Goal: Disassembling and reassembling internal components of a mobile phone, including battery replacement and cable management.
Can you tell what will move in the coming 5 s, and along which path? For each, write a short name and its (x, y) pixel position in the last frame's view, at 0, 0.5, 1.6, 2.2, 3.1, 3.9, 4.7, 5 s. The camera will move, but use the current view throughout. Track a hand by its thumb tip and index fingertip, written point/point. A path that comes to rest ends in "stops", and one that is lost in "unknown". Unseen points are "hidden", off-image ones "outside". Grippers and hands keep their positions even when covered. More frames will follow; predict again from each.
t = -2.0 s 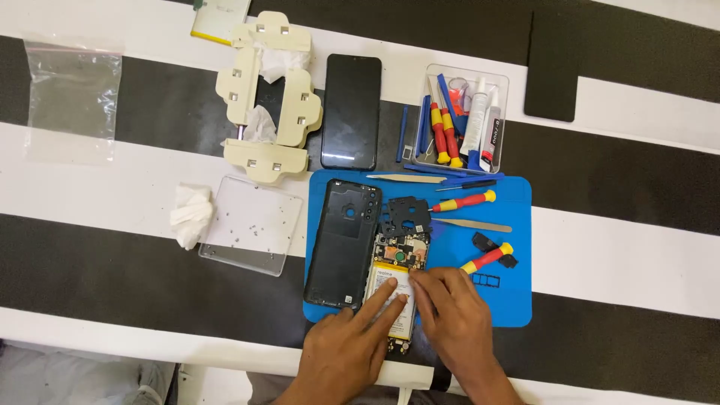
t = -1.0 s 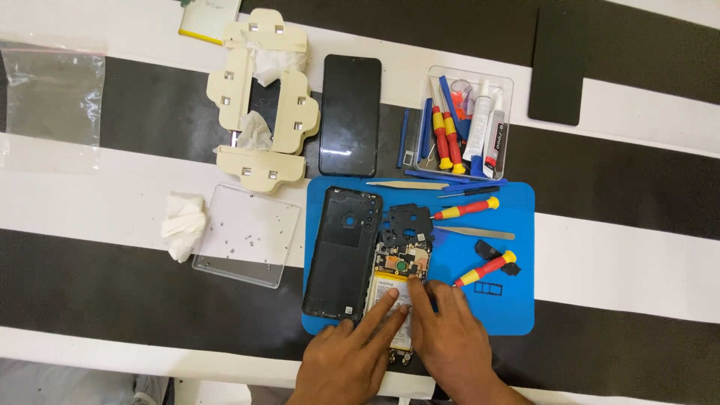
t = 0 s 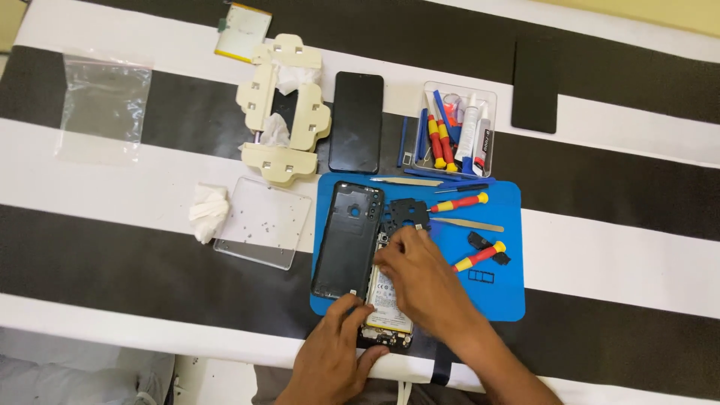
white battery with yellow edges: (389, 297) (389, 297) (395, 306) (388, 315) (396, 290) (418, 288) (522, 296) (515, 292)
left hand: (386, 348)/(368, 309) (387, 346)/(364, 301) (385, 345)/(371, 295) (370, 330)/(362, 314) (364, 326)/(361, 315) (370, 335)/(386, 303) (387, 303)/(390, 281) (402, 308)/(403, 288)
right hand: (383, 266)/(378, 262) (379, 279)/(370, 273) (381, 300)/(380, 293) (368, 302)/(365, 298) (377, 326)/(391, 320) (415, 334)/(424, 327) (544, 317)/(554, 316) (531, 312)/(551, 303)

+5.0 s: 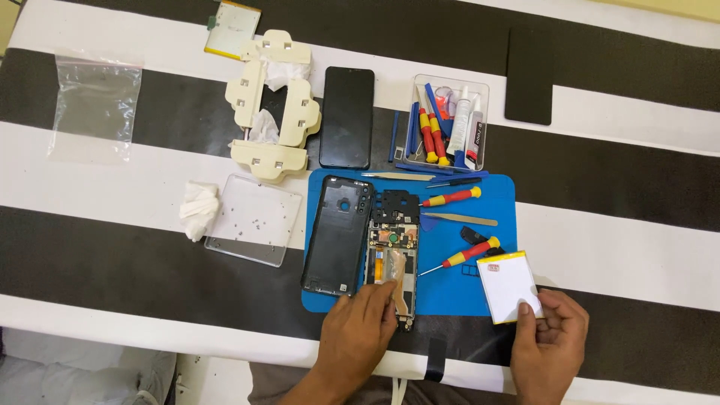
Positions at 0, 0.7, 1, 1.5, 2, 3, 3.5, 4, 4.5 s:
white battery with yellow edges: (510, 287) (487, 281) stops
opened phone body with circuit board: (393, 277) (380, 277) (378, 274) (379, 275) (380, 274) (391, 278) (403, 281) (432, 281) (397, 276)
black motherboard cover: (397, 207) (397, 207) (397, 207) (397, 207) (397, 207) (397, 207) (403, 207) (428, 188) (425, 192)
left hand: (393, 303)/(394, 283) (384, 314)/(392, 306) (389, 324)/(400, 311) (389, 329)/(402, 316) (389, 325)/(398, 317) (373, 329)/(372, 294) (382, 319)/(375, 278) (432, 333)/(434, 277) (389, 315)/(371, 264)
right hand: (525, 307)/(545, 298) (368, 255)/(371, 234) (379, 252)/(375, 247) (388, 257)/(381, 258) (393, 262)/(389, 263) (414, 275)/(417, 271) (425, 275)/(430, 274) (462, 274)/(464, 273) (421, 277)/(421, 268)

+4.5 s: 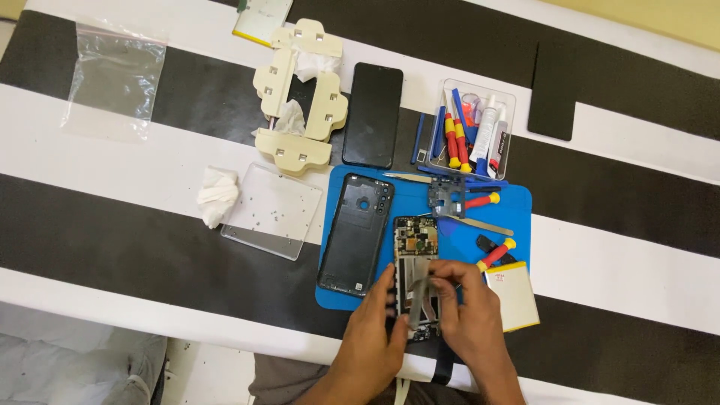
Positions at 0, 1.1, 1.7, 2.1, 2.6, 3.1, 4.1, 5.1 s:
white battery with yellow edges: (513, 296) (513, 296) (513, 296) (519, 298) (538, 331) (444, 338) (438, 306) (420, 295)
left hand: (406, 317)/(390, 265) (392, 287)/(398, 257) (407, 298)/(410, 282) (411, 306)/(425, 283) (402, 323)/(419, 308) (429, 341)/(428, 306) (400, 308)/(412, 281) (396, 298)/(397, 272)
right hand: (440, 281)/(441, 273) (455, 268)/(456, 257) (471, 283)/(477, 267) (509, 313)/(544, 294) (535, 336)/(553, 335) (434, 345)/(444, 332) (423, 342)/(442, 302) (414, 341)/(422, 299)

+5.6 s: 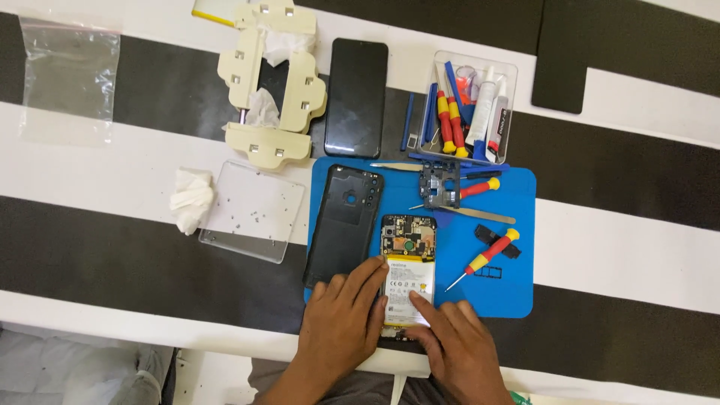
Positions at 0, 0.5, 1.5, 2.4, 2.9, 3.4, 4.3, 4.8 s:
red and yellow screwdriver: (492, 252) (492, 252) (492, 252) (492, 252) (492, 252) (498, 249) (575, 245) (575, 245)
metal tweezers: (480, 215) (480, 215) (480, 215) (480, 215) (480, 215) (480, 215) (474, 215) (472, 237)
left hand: (384, 298)/(385, 266) (383, 300)/(384, 266) (395, 308)/(408, 281) (394, 309)/(408, 280) (393, 310)/(407, 281) (414, 300)/(416, 258) stops
right hand: (411, 335)/(415, 296) (420, 326)/(417, 286) (418, 261)/(421, 251) (422, 281)/(419, 254) (420, 280)/(421, 254) (489, 240)/(507, 258) (490, 238)/(487, 210) (469, 266)/(459, 246)

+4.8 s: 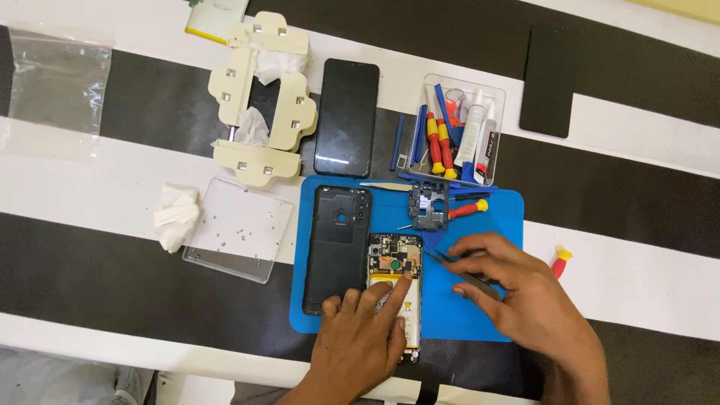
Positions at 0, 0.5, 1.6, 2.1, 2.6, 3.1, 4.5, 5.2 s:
metal tweezers: (459, 260) (460, 249) (450, 241) (465, 237) (468, 240) (460, 244) (446, 254) (447, 253)
left hand: (402, 321)/(407, 276) (401, 321)/(406, 277) (401, 322)/(404, 275) (402, 319)/(408, 271) (401, 322)/(407, 274) (401, 322)/(409, 276) (386, 324)/(378, 277) (381, 309)/(381, 271)
right hand: (455, 291)/(446, 269) (452, 245)/(451, 249) (438, 238)/(436, 240) (454, 232)/(447, 238) (462, 232)/(458, 237) (452, 238)/(452, 240) (435, 252)/(437, 252) (434, 250)/(438, 250)

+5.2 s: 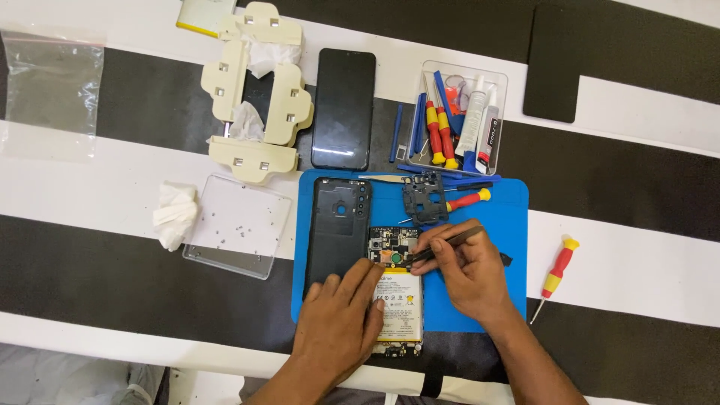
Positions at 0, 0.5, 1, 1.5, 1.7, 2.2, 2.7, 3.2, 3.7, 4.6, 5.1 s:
metal tweezers: (448, 244) (447, 244) (448, 244) (449, 246) (465, 239) (454, 237) stops
left hand: (382, 303)/(380, 265) (377, 294)/(374, 263) (376, 294)/(378, 266) (377, 296)/(369, 265) (381, 302)/(369, 268) (359, 311)/(364, 274) (356, 316)/(361, 275) (358, 323)/(372, 273) (365, 325)/(371, 272) (369, 317)/(376, 277) (361, 312)/(377, 277)
right hand: (434, 242)/(438, 241) (435, 242)/(441, 240) (436, 242)/(440, 240) (438, 243)/(442, 241) (456, 238)/(457, 218) (365, 309)/(385, 299) (366, 301)/(380, 299) (370, 303)/(380, 307) (382, 315)/(392, 317) (389, 314)/(399, 307) (373, 311)/(382, 314)

